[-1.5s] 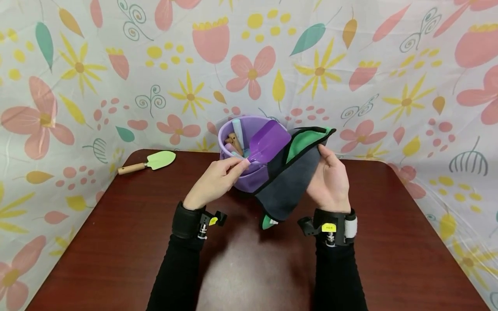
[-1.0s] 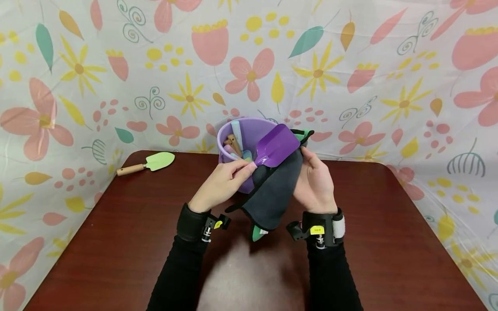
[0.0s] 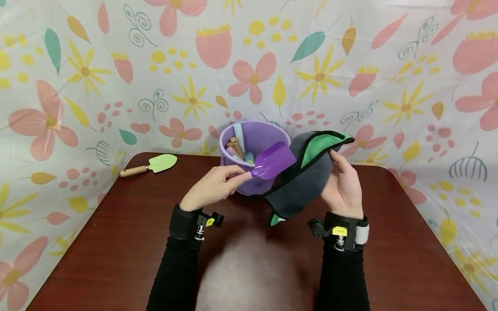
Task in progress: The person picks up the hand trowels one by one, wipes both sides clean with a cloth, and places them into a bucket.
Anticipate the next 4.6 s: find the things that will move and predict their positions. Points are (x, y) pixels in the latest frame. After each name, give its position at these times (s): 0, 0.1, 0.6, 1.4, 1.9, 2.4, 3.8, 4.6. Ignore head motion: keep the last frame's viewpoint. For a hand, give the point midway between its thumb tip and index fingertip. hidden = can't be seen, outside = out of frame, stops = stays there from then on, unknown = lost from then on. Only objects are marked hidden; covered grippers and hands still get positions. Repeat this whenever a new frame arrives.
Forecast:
purple trowel with pink handle: (261, 168) (256, 165) (249, 152) (256, 154) (260, 161) (260, 162) (249, 159) (249, 159)
dark gray and green cloth: (305, 175) (307, 175) (316, 178) (315, 219) (304, 222) stops
left hand: (254, 182) (250, 179) (244, 163) (252, 153) (258, 160) (264, 156) (175, 157) (153, 167)
right hand: (339, 147) (341, 146) (336, 146) (310, 183) (293, 192) (289, 193) (301, 193) (293, 199)

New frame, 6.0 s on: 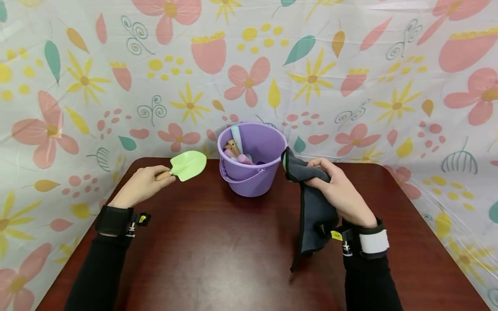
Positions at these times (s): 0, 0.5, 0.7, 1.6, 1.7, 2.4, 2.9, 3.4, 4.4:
green trowel with wooden handle: (176, 170) (212, 177) (224, 176) (255, 170) (254, 169) (252, 165) (249, 163) (241, 171) (256, 169)
dark gray and green cloth: (314, 205) (314, 207) (306, 207) (269, 180) (269, 179) (292, 179) (288, 182) (273, 186) (288, 183)
left hand: (180, 177) (213, 186) (225, 185) (264, 176) (263, 176) (258, 174) (254, 176) (254, 178) (261, 178)
right hand: (312, 174) (313, 170) (303, 169) (272, 166) (274, 165) (300, 158) (295, 163) (276, 170) (298, 161)

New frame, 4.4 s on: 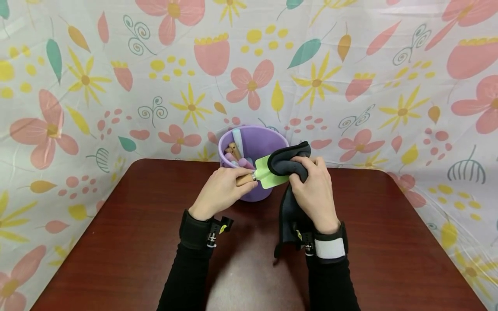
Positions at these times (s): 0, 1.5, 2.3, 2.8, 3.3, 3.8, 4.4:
green trowel with wooden handle: (259, 175) (264, 178) (258, 174) (252, 169) (244, 176) (258, 173) (261, 175)
dark gray and green cloth: (290, 188) (285, 191) (294, 190) (287, 192) (278, 195) (289, 192) (291, 193)
right hand: (301, 167) (291, 169) (303, 167) (291, 172) (278, 179) (294, 172) (296, 172)

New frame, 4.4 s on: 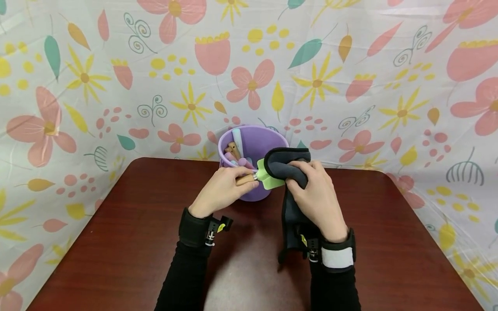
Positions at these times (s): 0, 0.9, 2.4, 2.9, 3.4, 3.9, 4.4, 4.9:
green trowel with wooden handle: (261, 175) (258, 174) (274, 187) (266, 179) (263, 170) stops
dark gray and green cloth: (291, 194) (290, 193) (288, 183) (304, 183) (303, 182) (282, 190) (307, 182) (306, 182)
left hand: (265, 180) (262, 180) (274, 193) (269, 186) (265, 178) stops
right hand: (296, 172) (295, 170) (322, 160) (337, 154) (332, 153) (312, 155) (339, 151) (336, 151)

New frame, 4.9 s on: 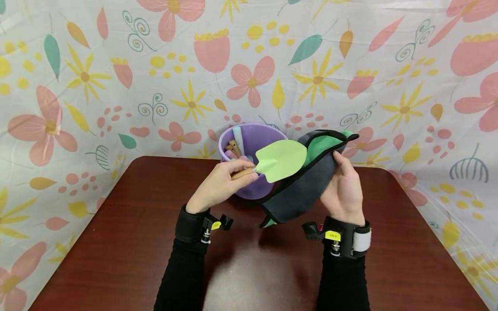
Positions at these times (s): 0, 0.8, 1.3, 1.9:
green trowel with wooden handle: (261, 167) (270, 179) (266, 175) hidden
dark gray and green cloth: (307, 180) (291, 180) (315, 175) hidden
left hand: (264, 175) (271, 186) (267, 182) unknown
right hand: (337, 148) (325, 152) (348, 146) unknown

